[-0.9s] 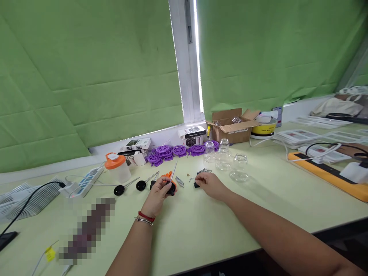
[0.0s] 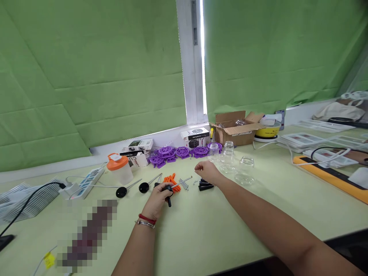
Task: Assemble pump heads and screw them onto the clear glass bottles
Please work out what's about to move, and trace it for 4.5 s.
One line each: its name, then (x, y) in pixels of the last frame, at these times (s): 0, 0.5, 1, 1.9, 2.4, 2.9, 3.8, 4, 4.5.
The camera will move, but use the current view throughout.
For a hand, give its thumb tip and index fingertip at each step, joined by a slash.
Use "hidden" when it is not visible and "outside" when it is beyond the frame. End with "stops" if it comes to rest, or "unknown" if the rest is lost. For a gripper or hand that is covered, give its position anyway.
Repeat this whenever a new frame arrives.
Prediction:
black pump head with thin stem: (169, 191) (177, 198) (181, 199) stops
left hand: (172, 192)/(173, 187) (183, 204)/(181, 200) (186, 206)/(186, 202) stops
right hand: (197, 172)/(195, 172) (204, 194)/(205, 192) (202, 192)/(204, 192) (204, 194)/(204, 193) (204, 193)/(205, 195) (202, 191)/(207, 197) (202, 190)/(208, 195) (202, 190)/(209, 196) (202, 186)/(209, 196)

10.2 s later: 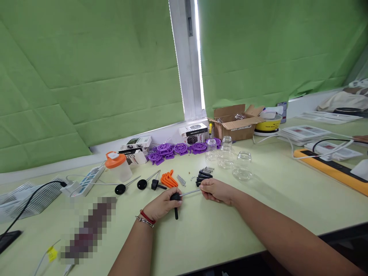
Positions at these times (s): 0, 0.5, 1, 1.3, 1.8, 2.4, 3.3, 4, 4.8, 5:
black pump head with thin stem: (178, 196) (178, 197) (177, 197) (177, 197) (177, 197) (140, 178) (136, 186) stops
black pump head with thin stem: (121, 189) (121, 189) (121, 189) (121, 189) (121, 189) (121, 189) (121, 189) (120, 187) (136, 174) (154, 186)
left hand: (182, 203)/(183, 199) (182, 203)/(183, 199) (182, 203)/(183, 199) (182, 203)/(183, 199) (182, 203)/(183, 199) (145, 175)/(141, 172) (137, 185)/(134, 182) (130, 187)/(128, 189) (133, 178)/(135, 174) (153, 180)/(150, 174)
right hand: (199, 187)/(205, 194) (199, 187)/(205, 194) (200, 188)/(205, 194) (199, 188)/(205, 194) (199, 187)/(205, 195) (199, 179)/(202, 192) (199, 180)/(203, 193) (199, 180)/(203, 193) (199, 181)/(203, 192) (198, 183)/(203, 192)

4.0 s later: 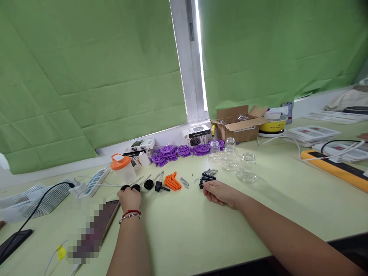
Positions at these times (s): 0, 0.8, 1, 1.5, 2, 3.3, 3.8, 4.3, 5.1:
black pump head with thin stem: (125, 188) (140, 176) (158, 187) (174, 201) (175, 203) (183, 206) (184, 200) stops
left hand: (134, 189)/(133, 190) (138, 179)/(139, 176) (156, 182)/(154, 175) (175, 201)/(174, 200) (180, 214)/(182, 211) (187, 211)/(188, 207) (186, 205)/(186, 202) (186, 204)/(188, 201) (186, 203)/(189, 201)
right hand: (202, 182)/(207, 195) (202, 183)/(207, 194) (202, 185)/(207, 194) (198, 172)/(195, 174) (195, 174)/(193, 175) (200, 183)/(200, 184) (204, 193)/(204, 190) (202, 191)/(204, 190) (201, 190)/(205, 193)

